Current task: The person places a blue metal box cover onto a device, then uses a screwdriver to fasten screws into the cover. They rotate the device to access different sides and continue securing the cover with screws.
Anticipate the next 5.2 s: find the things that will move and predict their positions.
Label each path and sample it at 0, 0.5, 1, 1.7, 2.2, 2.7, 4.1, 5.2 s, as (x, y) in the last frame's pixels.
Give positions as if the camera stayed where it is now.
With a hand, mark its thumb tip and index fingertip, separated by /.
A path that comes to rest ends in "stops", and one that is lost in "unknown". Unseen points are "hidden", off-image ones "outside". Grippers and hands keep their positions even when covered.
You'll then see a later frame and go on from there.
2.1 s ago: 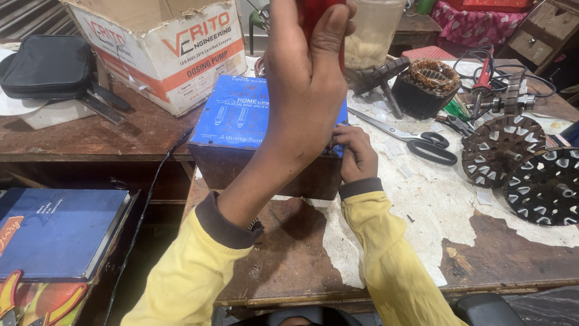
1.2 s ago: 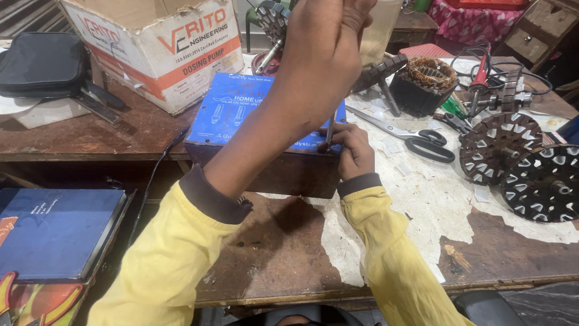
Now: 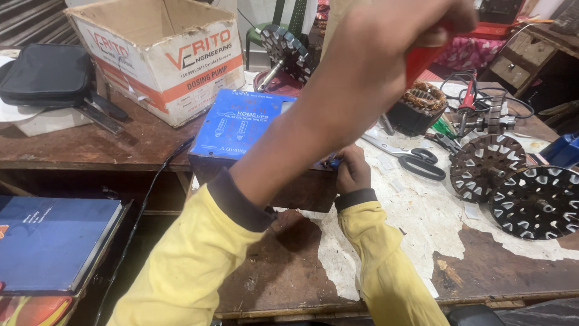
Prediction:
red-handled screwdriver: (416, 65) (386, 78) (407, 72) (422, 74) (417, 65) (419, 88) (416, 58) (435, 89)
left hand: (458, 29)/(472, 14) (421, 32)/(432, 13) (432, 45)/(445, 21) (462, 54)/(466, 32) (447, 43)/(463, 21) (460, 62)/(477, 32) (460, 65)/(449, 32) (447, 68)/(478, 51)
right hand: (345, 160)/(331, 152) (348, 163)/(332, 149) (346, 162)/(333, 156) (344, 157)/(333, 149) (343, 160)/(334, 155) (343, 160)/(330, 152) (345, 159)/(334, 146) (335, 153)/(330, 146)

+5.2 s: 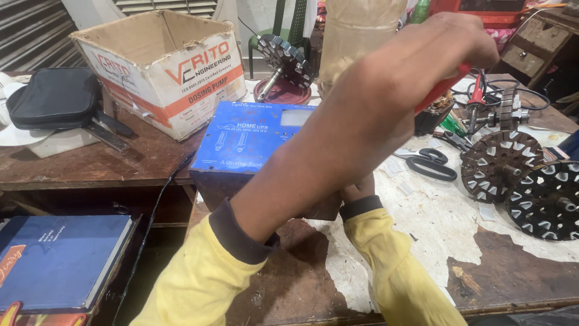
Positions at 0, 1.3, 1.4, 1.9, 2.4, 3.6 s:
red-handled screwdriver: (434, 92) (401, 55) (398, 54) (386, 47) (421, 28) (406, 65)
left hand: (447, 69)/(477, 51) (429, 56)/(425, 36) (420, 41)/(418, 29) (427, 40)/(417, 23) (446, 43)/(430, 15) (426, 40)/(443, 22)
right hand: (340, 157)/(335, 150) (347, 166)/(335, 151) (348, 168)/(334, 156) (349, 172)/(337, 165) (349, 168)/(335, 160) (344, 154)/(342, 143)

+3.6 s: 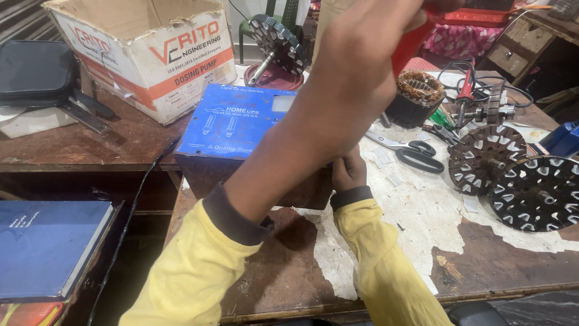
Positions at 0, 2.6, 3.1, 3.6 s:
red-handled screwdriver: (405, 50) (379, 43) (361, 76) (362, 28)
left hand: (427, 24)/(446, 4) (401, 5)/outside (367, 12)/(383, 7) (409, 10)/(394, 21)
right hand: (334, 144)/(333, 133) (340, 153)/(342, 143) (342, 153)/(349, 141) (344, 155)/(346, 149)

